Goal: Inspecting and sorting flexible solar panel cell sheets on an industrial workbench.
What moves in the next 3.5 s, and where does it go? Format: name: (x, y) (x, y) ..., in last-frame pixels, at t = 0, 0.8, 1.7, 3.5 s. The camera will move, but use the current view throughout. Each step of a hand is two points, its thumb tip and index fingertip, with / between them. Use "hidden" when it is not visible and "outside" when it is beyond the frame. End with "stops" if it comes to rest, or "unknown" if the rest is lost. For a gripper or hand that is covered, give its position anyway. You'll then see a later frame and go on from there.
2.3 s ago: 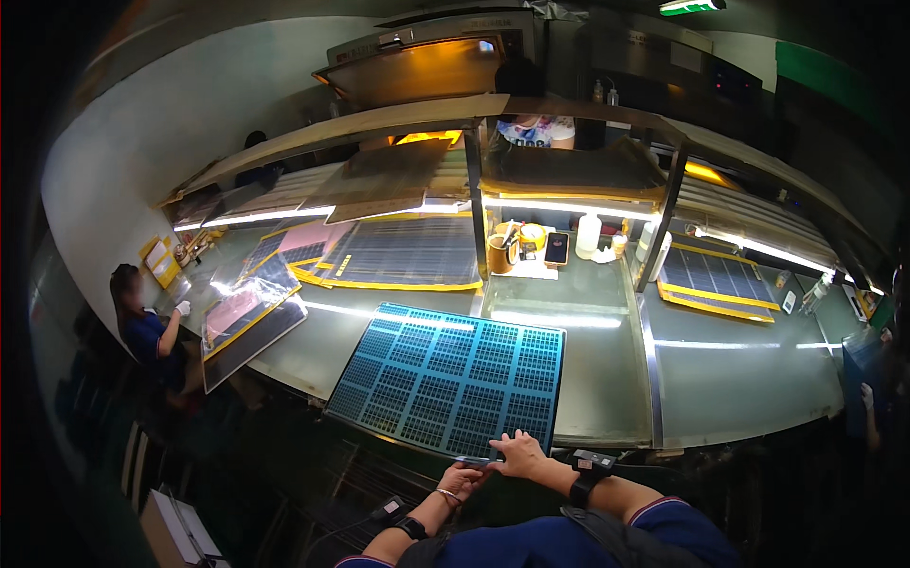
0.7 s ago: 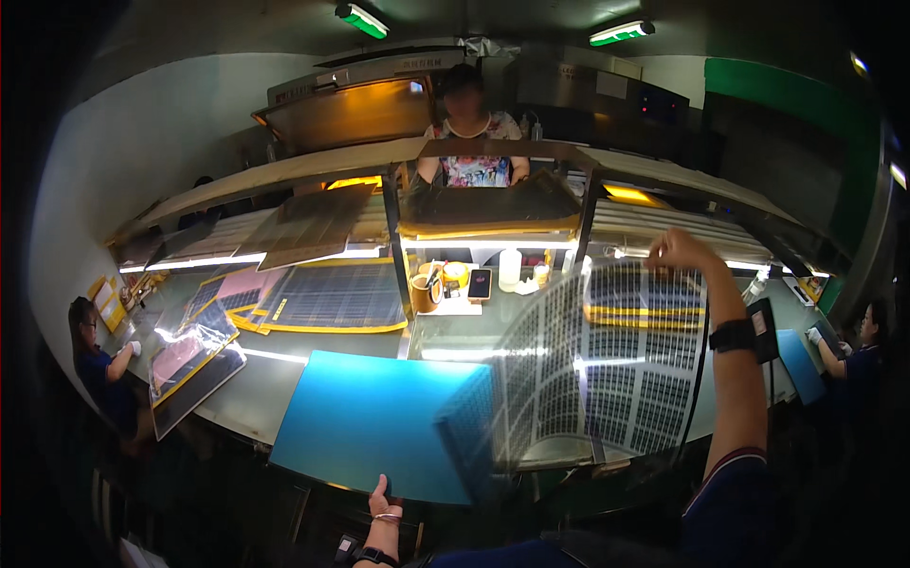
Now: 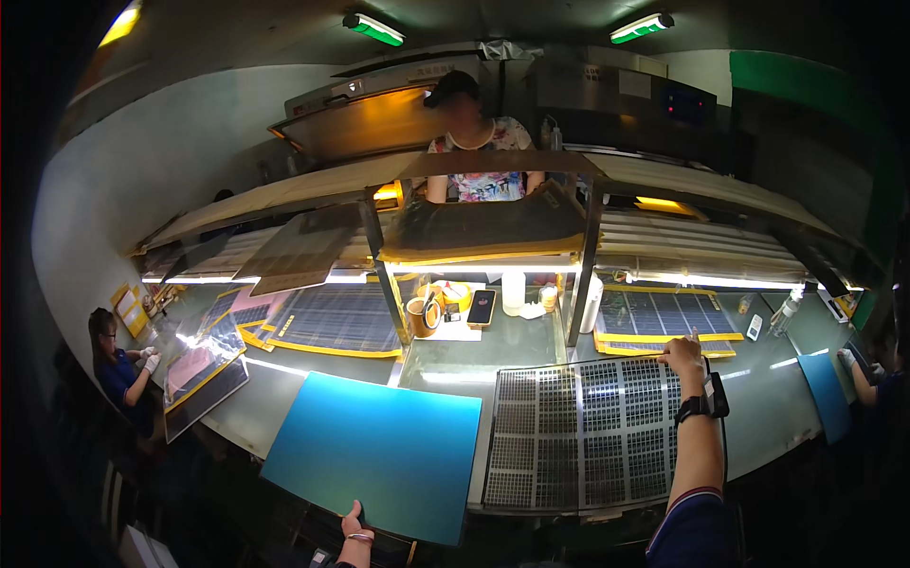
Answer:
transparent film sheet with black grid: (590, 433) (590, 425) (604, 452) (604, 452)
blue rectangular panel: (377, 452) (367, 453) hidden (564, 485)
left hand: (356, 501)/(356, 498) (327, 502)/(327, 498) (261, 483)/(260, 476) (271, 446)/(273, 447)
right hand: (659, 360)/(667, 356) (565, 465)/(580, 443) (288, 454)/(285, 450) (648, 511)/(641, 505)

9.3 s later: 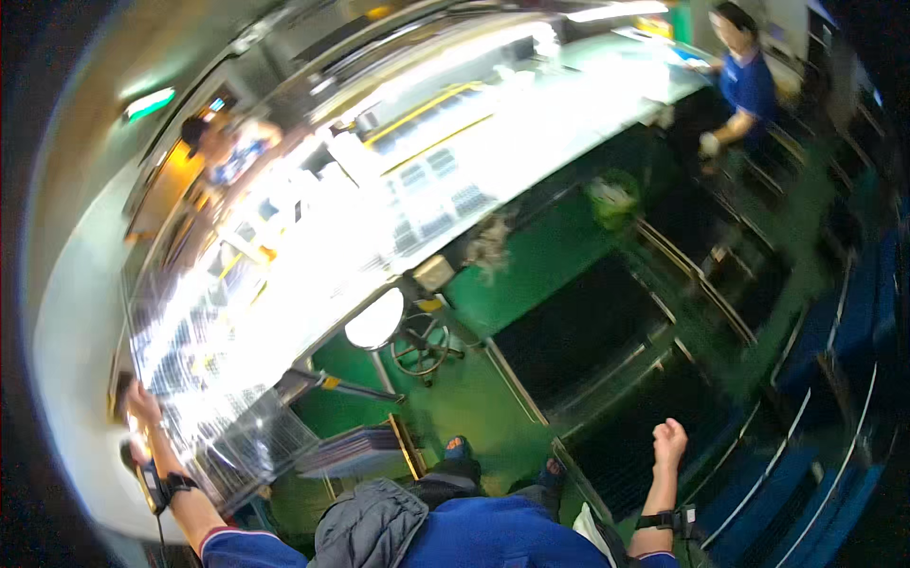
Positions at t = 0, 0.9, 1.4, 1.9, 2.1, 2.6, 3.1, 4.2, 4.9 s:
transparent film sheet with black grid: (434, 196) (434, 196) (434, 196) (434, 196) (417, 247) (385, 286) (381, 287) (321, 304) (318, 299)
transparent film sheet with black grid: hidden (272, 339) (297, 348) (450, 232) (474, 211) (395, 257) (374, 266) (314, 308) (296, 299)
right hand: (657, 428)/(666, 420) (312, 296)/(316, 309) (337, 323)/(339, 318) (506, 279)/(511, 264) (516, 295)/(520, 280) (402, 316)/(404, 318) (378, 329)/(382, 321) (370, 329)/(377, 330) (344, 328)/(345, 327)

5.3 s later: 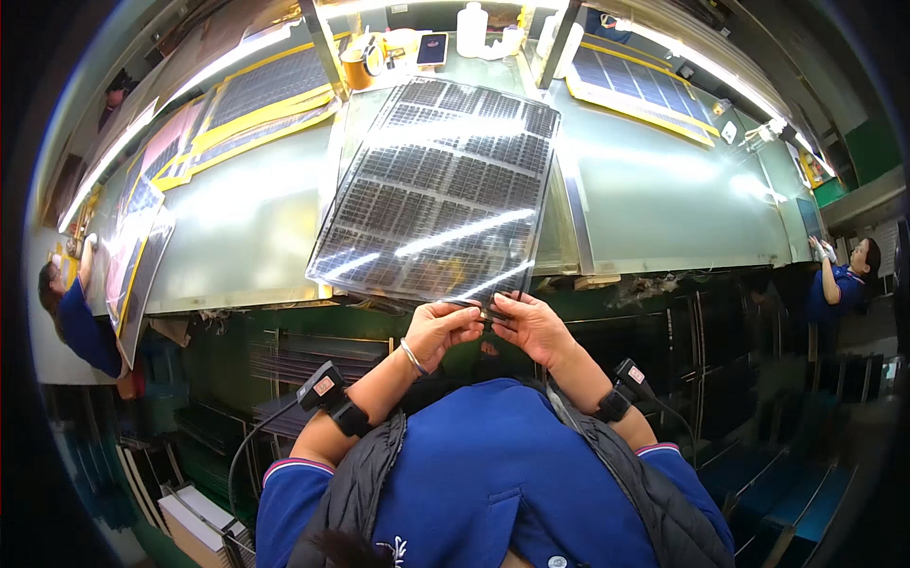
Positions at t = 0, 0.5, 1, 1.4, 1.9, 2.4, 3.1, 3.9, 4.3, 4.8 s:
transparent film sheet with black grid: (444, 199) (446, 187) (463, 178) (453, 183) (463, 181) (461, 184) (435, 215) (482, 218) (458, 217) (440, 202)
left hand: (472, 310)/(477, 308) (488, 294)/(491, 290) (483, 290)/(490, 287) (497, 301)/(483, 293) (492, 309)/(490, 287) (474, 292)/(481, 298) (349, 269)/(345, 267) (196, 401)/(214, 416) (222, 316)/(235, 304) (470, 346)/(475, 328)
right hand: (504, 299)/(502, 298) (511, 292)/(502, 293) (513, 273)/(505, 281) (517, 265)/(508, 274) (518, 264)/(512, 272) (515, 278)/(509, 284) (528, 322)/(531, 329) (585, 321)/(590, 315) (558, 331)/(559, 327) (528, 315)/(516, 316)

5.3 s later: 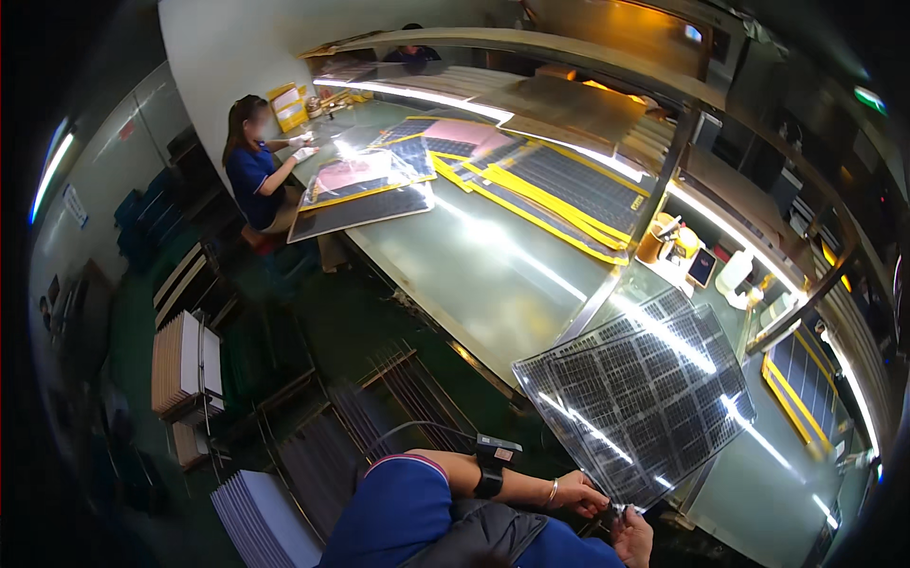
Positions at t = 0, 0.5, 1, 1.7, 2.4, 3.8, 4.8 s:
transparent film sheet with black grid: (633, 390) (633, 390) (633, 390) (633, 390) (633, 390) (633, 390) (650, 433)
transparent film sheet with black grid: (637, 398) (633, 386) (624, 383) (627, 380) (645, 390) (604, 407) (642, 449)
left hand: (609, 497)/(603, 504) (608, 482)/(608, 485) (609, 473)/(608, 478) (598, 461)/(599, 465) (591, 471)/(591, 465) (457, 308)/(464, 317) (395, 300)/(410, 301)
right hand: (634, 508)/(631, 506) (635, 490)/(625, 488) (629, 477)/(619, 476) (610, 471)/(604, 466) (623, 462)/(611, 463) (604, 525)/(602, 529) (657, 558)/(659, 554)

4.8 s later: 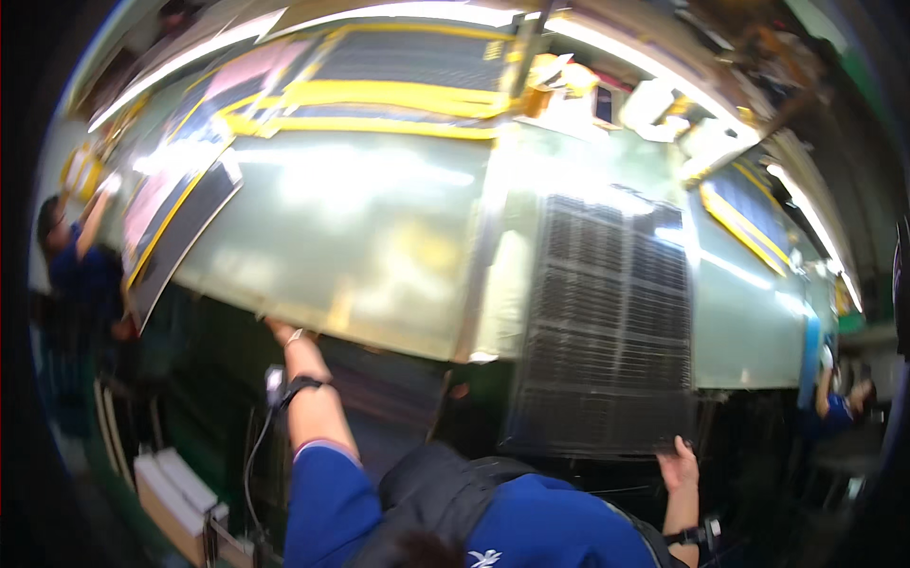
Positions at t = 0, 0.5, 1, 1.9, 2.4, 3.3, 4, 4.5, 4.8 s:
transparent film sheet with black grid: (604, 305) (650, 328) (674, 339) (635, 309) stops
transparent film sheet with black grid: (604, 327) (643, 330) (671, 308) (597, 285) (612, 288) (615, 287) (609, 291) (603, 295) (617, 310)
left hand: (247, 316)/(262, 300) (472, 260)/(449, 211) (490, 343)/(488, 349) (546, 399)/(544, 396) (612, 419)/(607, 416) (622, 429)/(623, 426) (607, 431)/(597, 429) (594, 432)/(578, 427) (591, 445)/(577, 426)
right hand: (676, 435)/(676, 428) (758, 415)/(760, 406) (832, 250)/(837, 233) (643, 403)/(643, 401) (632, 411)/(625, 406) (629, 419)/(619, 423) (634, 397)/(621, 404) (616, 404)/(608, 409) (606, 412)/(603, 421)

